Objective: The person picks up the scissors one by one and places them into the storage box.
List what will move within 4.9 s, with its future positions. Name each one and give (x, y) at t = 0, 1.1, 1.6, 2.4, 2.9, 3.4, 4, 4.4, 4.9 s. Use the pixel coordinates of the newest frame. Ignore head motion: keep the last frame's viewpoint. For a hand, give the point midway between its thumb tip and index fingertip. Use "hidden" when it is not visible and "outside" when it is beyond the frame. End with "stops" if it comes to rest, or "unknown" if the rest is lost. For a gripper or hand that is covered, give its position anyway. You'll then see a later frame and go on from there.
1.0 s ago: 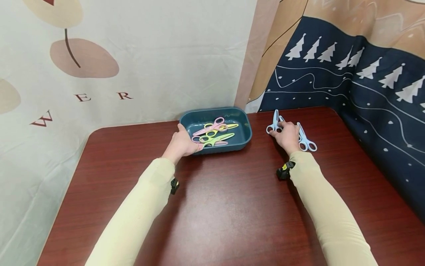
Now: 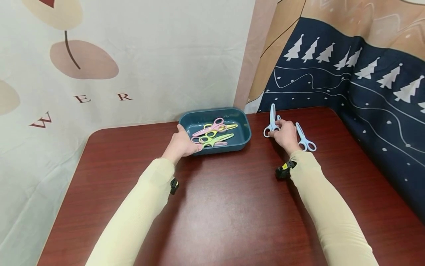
light blue scissors: (272, 123) (267, 122) (266, 121) (265, 119) (261, 118) (258, 117) (252, 117) (248, 118) (244, 117)
right hand: (267, 127) (263, 126) (263, 123) (263, 120) (262, 119) (260, 118) (254, 117) (250, 117) (246, 116)

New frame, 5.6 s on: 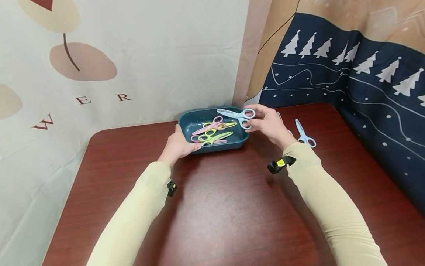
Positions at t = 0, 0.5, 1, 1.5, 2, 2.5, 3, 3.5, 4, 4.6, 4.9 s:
light blue scissors: (238, 116) (234, 115) (230, 114) (226, 117) (221, 118) (218, 121) (217, 124) (218, 129) (218, 130) stops
right hand: (240, 114) (236, 112) (232, 111) (228, 112) (223, 112) (220, 115) (220, 118) (220, 122) (220, 122) (221, 121) (224, 120)

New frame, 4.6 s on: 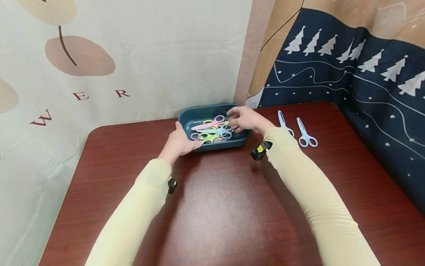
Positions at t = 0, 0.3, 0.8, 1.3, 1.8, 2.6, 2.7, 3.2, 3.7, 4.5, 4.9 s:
right hand: (223, 119) (225, 118) (232, 116) (238, 117) (245, 116) (263, 115) (265, 115) (272, 115) (279, 121) (281, 125) (279, 128)

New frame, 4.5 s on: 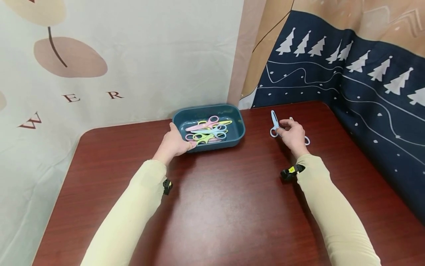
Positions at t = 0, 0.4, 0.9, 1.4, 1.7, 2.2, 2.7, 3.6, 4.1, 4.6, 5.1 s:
light blue scissors: (276, 126) (276, 126) (275, 126) (274, 125) (274, 125) (273, 123) (272, 122) (269, 119) (267, 118) (264, 116) (259, 117)
right hand: (274, 125) (273, 127) (270, 129) (269, 128) (269, 127) (274, 124) (271, 123) (271, 118) (270, 116) (267, 115) (262, 114)

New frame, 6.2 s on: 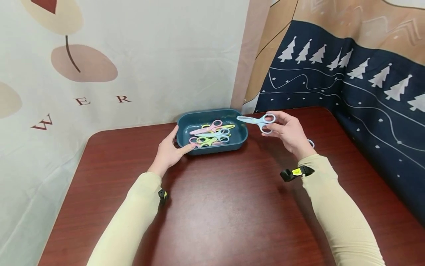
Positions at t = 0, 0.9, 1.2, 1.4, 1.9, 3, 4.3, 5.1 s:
light blue scissors: (259, 121) (249, 120) (246, 119) (244, 117) (240, 116) (229, 116) (214, 119) (209, 121)
right hand: (260, 119) (251, 117) (248, 115) (246, 114) (241, 112) (230, 111) (214, 113) (208, 116)

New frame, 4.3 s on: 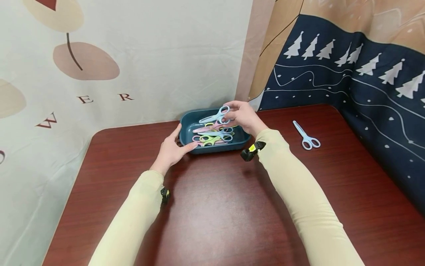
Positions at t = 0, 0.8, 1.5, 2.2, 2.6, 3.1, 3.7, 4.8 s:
light blue scissors: (217, 117) (213, 120) (210, 124) stops
right hand: (217, 111) (211, 114) (212, 118) (219, 116) (225, 112) (239, 110) (261, 112) (288, 123)

